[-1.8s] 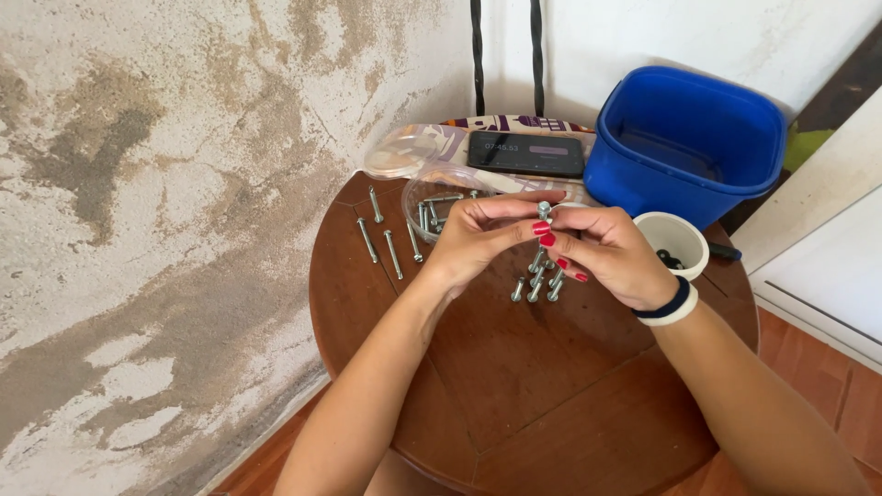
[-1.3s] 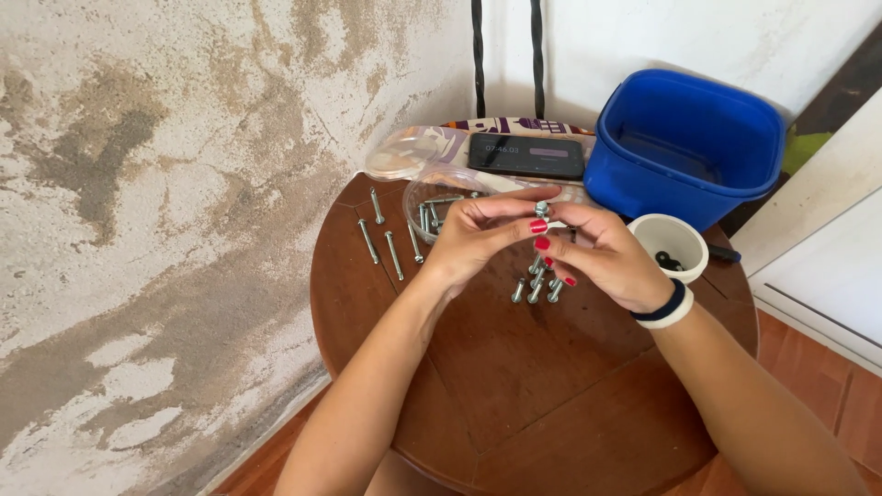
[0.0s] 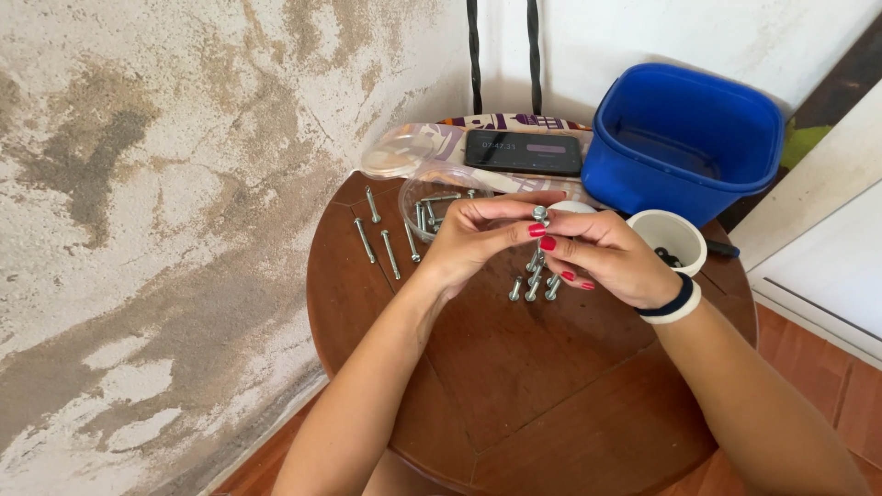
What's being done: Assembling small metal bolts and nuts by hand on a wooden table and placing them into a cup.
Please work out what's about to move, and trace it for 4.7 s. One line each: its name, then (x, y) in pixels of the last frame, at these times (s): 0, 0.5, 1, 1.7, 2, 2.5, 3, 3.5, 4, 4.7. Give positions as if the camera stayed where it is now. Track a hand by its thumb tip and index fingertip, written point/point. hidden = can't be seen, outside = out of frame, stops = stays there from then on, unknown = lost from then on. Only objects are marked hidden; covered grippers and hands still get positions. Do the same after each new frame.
right hand: (538, 241)/(522, 249) (528, 257)/(534, 246) (535, 245)/(532, 247) (536, 240)/(516, 245) (529, 247)/(527, 247) (533, 243)/(520, 250) (520, 254)/(520, 245) (519, 262)/(527, 250) (528, 249)/(518, 251) (525, 259)/(535, 252)

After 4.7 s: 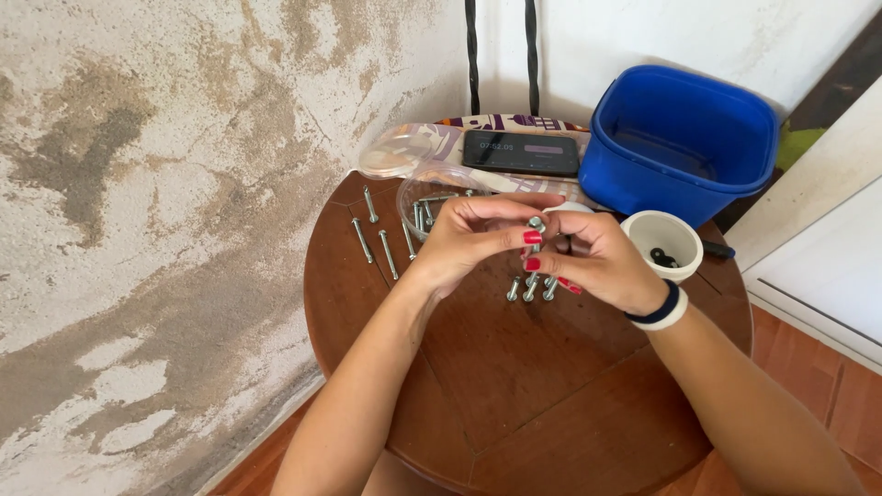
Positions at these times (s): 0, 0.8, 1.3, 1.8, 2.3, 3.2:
silver metal bolt with nut: (535, 231) (672, 148) hidden hidden hidden hidden
left hand: (540, 239)/(544, 215) (541, 247)/(538, 234) (531, 238)/(531, 227) (524, 234)/(524, 224) (525, 236)/(526, 225) (529, 242)/(532, 234)
right hand: (525, 259)/(535, 252) (698, 148)/(680, 139) (688, 148)/(682, 143) (661, 250)/(654, 258) (657, 257)/(642, 265) (658, 258)/(636, 265)

